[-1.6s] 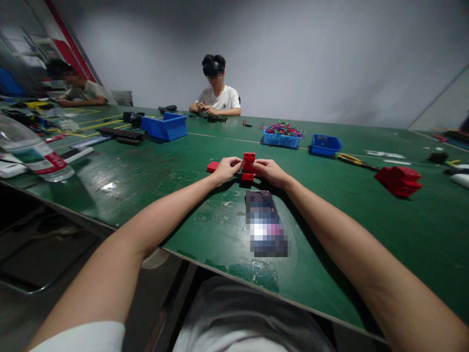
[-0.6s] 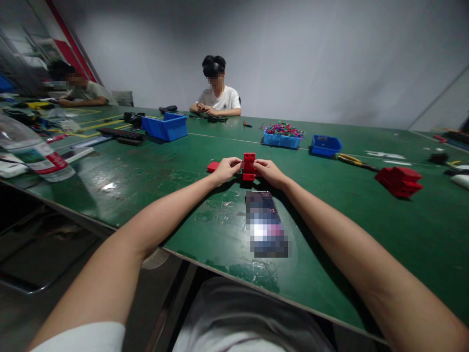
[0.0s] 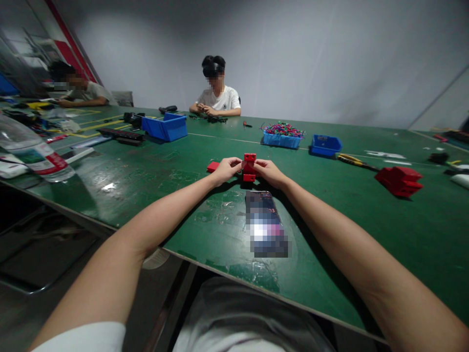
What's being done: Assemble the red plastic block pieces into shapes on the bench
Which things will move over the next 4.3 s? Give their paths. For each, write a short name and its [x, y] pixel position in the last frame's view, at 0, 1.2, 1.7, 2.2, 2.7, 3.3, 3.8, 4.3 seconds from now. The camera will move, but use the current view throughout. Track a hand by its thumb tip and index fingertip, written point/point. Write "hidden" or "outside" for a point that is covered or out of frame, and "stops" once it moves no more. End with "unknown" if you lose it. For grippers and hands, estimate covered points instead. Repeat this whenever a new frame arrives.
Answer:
right hand: [248, 165]/[246, 166] [256, 161]/[257, 156] [255, 162]/[260, 152] [256, 153]/[256, 157] [259, 151]/[257, 157] [264, 146]/[258, 156] [268, 144]/[260, 159] [265, 148]/[260, 156]

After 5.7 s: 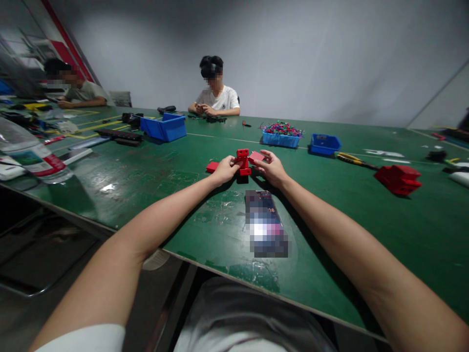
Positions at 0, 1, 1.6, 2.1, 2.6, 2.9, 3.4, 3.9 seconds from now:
right hand: [253, 161]/[259, 153] [255, 168]/[259, 161] [253, 165]/[258, 159] [259, 153]/[264, 156] [254, 155]/[258, 158] [255, 156]/[258, 158] [258, 151]/[256, 156] [258, 150]/[250, 154]

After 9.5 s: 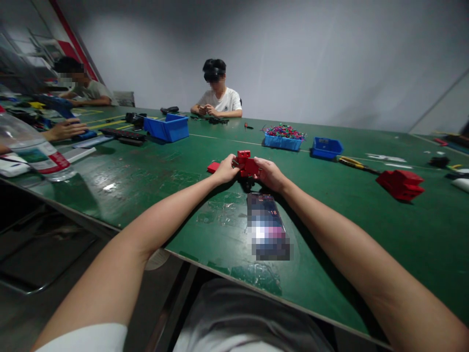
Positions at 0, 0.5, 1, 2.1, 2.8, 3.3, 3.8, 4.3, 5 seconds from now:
right hand: [254, 160]/[249, 162] [255, 158]/[250, 162] [257, 157]/[247, 161] [254, 159]/[247, 164] [251, 160]/[247, 165] [248, 164]/[246, 165] [248, 161]/[247, 165] [248, 164]/[246, 164] [248, 162]/[247, 172]

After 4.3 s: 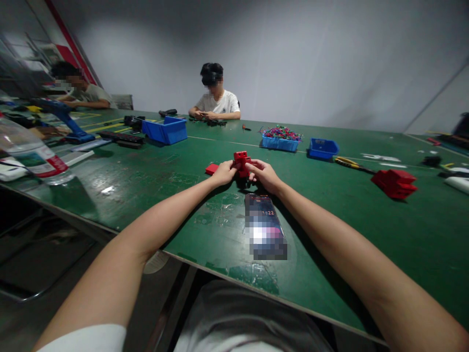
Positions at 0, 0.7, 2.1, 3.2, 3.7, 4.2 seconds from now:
flat red plastic piece: [212, 169] [212, 169] [212, 169] hidden [218, 169] [228, 156]
left hand: [239, 167]/[241, 168] [239, 167]/[240, 170] [244, 161]/[245, 174] [239, 157]/[230, 167] [225, 171]/[214, 163] [233, 160]/[229, 147]

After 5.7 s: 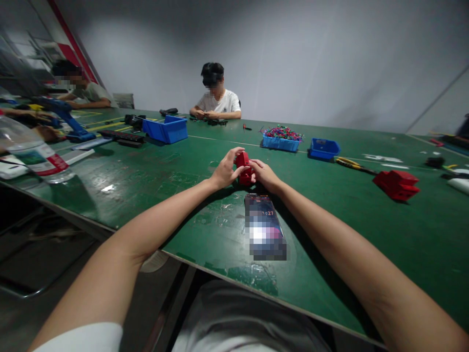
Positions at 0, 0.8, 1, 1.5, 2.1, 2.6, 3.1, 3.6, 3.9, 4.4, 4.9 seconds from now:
flat red plastic piece: [241, 160] [241, 160] [242, 161] [246, 162] [256, 157] [260, 161] [258, 163] [257, 165] [258, 161] [259, 162] [260, 166]
left hand: [245, 167]/[244, 150] [245, 167]/[245, 153] [246, 168]/[247, 153] [250, 171]/[250, 154] [253, 177]/[244, 160] [252, 186]/[244, 160] stops
right hand: [246, 162]/[244, 162] [247, 161]/[245, 169] [252, 156]/[249, 162] [249, 164]/[248, 167] [260, 155]/[259, 156] [266, 152]/[262, 156] [258, 158]/[262, 159] [258, 163]/[263, 158] [255, 163]/[263, 157] [255, 166]/[261, 158] [262, 160]/[263, 160]

